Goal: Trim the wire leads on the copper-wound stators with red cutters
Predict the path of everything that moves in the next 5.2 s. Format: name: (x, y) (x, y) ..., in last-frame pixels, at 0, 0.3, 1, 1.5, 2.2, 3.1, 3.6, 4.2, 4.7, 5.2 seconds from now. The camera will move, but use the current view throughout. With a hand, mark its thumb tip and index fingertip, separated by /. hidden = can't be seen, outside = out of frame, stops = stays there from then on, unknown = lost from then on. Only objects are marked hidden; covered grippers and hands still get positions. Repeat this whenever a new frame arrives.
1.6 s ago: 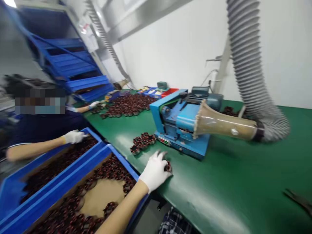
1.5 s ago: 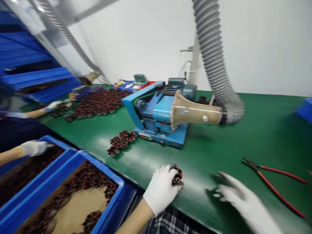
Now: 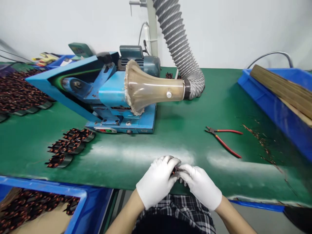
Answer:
red-handled cutters: (222, 138) (222, 138) (222, 138) (222, 138) (222, 138) (222, 138) (222, 138) (222, 138) (224, 136) (217, 180)
copper-wound stator: (174, 169) (174, 169) (176, 167) (178, 167) (174, 170) (183, 182) (183, 183) (175, 171) (176, 173) (179, 170)
left hand: (174, 173)/(181, 165) (177, 173)/(180, 171) (176, 173)/(181, 174) (175, 173)/(180, 174) (171, 181)/(172, 159) (174, 184)/(180, 166) (172, 182)/(178, 165) (172, 178)/(176, 163) (178, 179)/(182, 164) (181, 170)/(182, 173)
right hand: (181, 172)/(177, 173) (180, 169)/(184, 180) (207, 161)/(205, 163) (192, 175)/(185, 173) (187, 169)/(178, 166) (189, 171)/(191, 181) (189, 170)/(189, 179) (183, 169)/(182, 173) (217, 139)/(223, 130) (210, 183)/(208, 184)

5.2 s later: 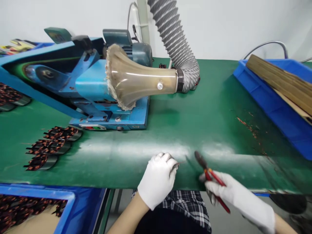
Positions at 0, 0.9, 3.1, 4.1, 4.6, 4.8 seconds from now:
red-handled cutters: (210, 177) (194, 185) (209, 132) stops
copper-wound stator: (171, 167) (171, 167) (178, 96) stops
copper-wound stator: (60, 147) (60, 147) (139, 157) (166, 161) stops
left hand: (174, 166)/(176, 169) (174, 167)/(178, 167) (137, 168)/(136, 157) (166, 165)/(163, 152) (166, 170)/(158, 147) (165, 168)/(161, 149)
right hand: (204, 177)/(202, 178) (191, 192)/(192, 194) unknown

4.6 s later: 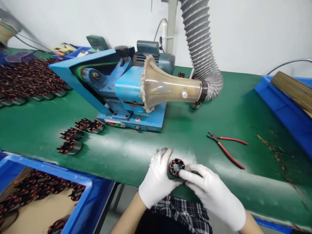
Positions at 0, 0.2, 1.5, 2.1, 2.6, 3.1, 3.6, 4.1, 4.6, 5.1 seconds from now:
copper-wound stator: (176, 168) (177, 167) (182, 169) (184, 168) (184, 167) (184, 167) (180, 171) (187, 180) (190, 185) (189, 187)
left hand: (178, 175)/(173, 151) (177, 174)/(176, 153) (185, 173)/(190, 161) (184, 172)/(185, 172) (185, 171)/(186, 171) (184, 172)/(188, 170) (179, 182)/(179, 161) (177, 189)/(186, 170) (182, 191)/(184, 163) (180, 183)/(187, 168)
right hand: (192, 175)/(184, 172) (188, 176)/(180, 176) (187, 175)/(181, 168) (195, 167)/(195, 175) (204, 167)/(201, 171) (195, 171)/(188, 173) (200, 171)/(188, 166) (194, 179)/(203, 190) (198, 179)/(202, 192) (197, 176)/(201, 190)

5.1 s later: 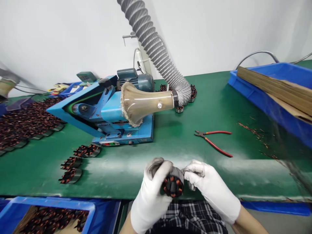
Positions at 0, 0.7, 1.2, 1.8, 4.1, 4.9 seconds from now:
red-handled cutters: (213, 138) (213, 138) (211, 138) (200, 193) (218, 136) (218, 136)
copper-wound stator: (173, 183) (171, 175) (175, 173) (177, 178) (192, 107) (192, 107)
copper-wound stator: (70, 175) (70, 175) (70, 175) (70, 175) (149, 169) (174, 171)
left hand: (171, 183)/(173, 168) (172, 185)/(173, 169) (177, 174)/(179, 173) (178, 174)/(180, 177) (149, 182)/(148, 169) (179, 179)/(168, 160)
right hand: (185, 173)/(189, 185) (190, 170)/(186, 175) (204, 141)/(212, 132) (197, 200)/(201, 207) (170, 175)/(171, 159) (196, 149)/(196, 149)

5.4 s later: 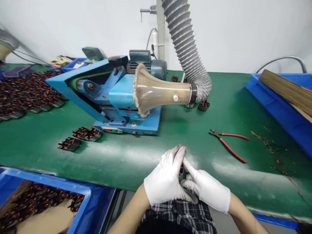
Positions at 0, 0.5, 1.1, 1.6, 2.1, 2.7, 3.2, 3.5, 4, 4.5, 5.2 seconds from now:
red-handled cutters: (227, 141) (227, 141) (227, 141) (227, 141) (227, 141) (227, 141) (227, 141) (227, 141) (227, 141) (227, 141) (216, 196)
copper-wound stator: (180, 171) (182, 167) (184, 166) (187, 166) (181, 166) (192, 177) (194, 186) (188, 178) (185, 176) (177, 175) (185, 172)
left hand: (194, 205)/(183, 146) (183, 175)/(186, 170) (187, 171)/(189, 170) (187, 171)/(190, 170) (178, 175)/(180, 158) (186, 186)/(191, 172) (182, 186)/(186, 163) (184, 188)/(189, 171) (173, 178)/(184, 166) (180, 190)/(183, 165) (187, 172)/(188, 175)
right hand: (185, 180)/(179, 157) (188, 171)/(187, 179) (207, 162)/(205, 161) (205, 170)/(200, 166) (193, 168)/(184, 163) (196, 173)/(200, 183) (200, 176)/(199, 185) (197, 174)/(195, 184) (188, 169)/(187, 180) (218, 155)/(214, 157) (210, 201)/(209, 204)

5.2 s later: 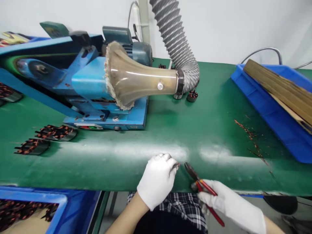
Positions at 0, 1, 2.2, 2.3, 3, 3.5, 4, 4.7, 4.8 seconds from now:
red-handled cutters: (202, 187) (205, 159) (211, 133) stops
copper-wound stator: (171, 167) (157, 165) (184, 99) stops
copper-wound stator: (33, 147) (33, 147) (86, 161) (121, 162) (163, 164) (158, 164) (157, 163) (162, 164) (162, 163)
left hand: (175, 165)/(176, 168) (147, 176)/(151, 169) (80, 167)/(80, 161) (120, 172)/(118, 162) (165, 169)/(162, 154) (157, 166)/(152, 157) (158, 172)/(153, 149) (168, 175)/(167, 143) (166, 170)/(169, 147)
right hand: (196, 191)/(196, 193) (205, 151)/(198, 150) unknown

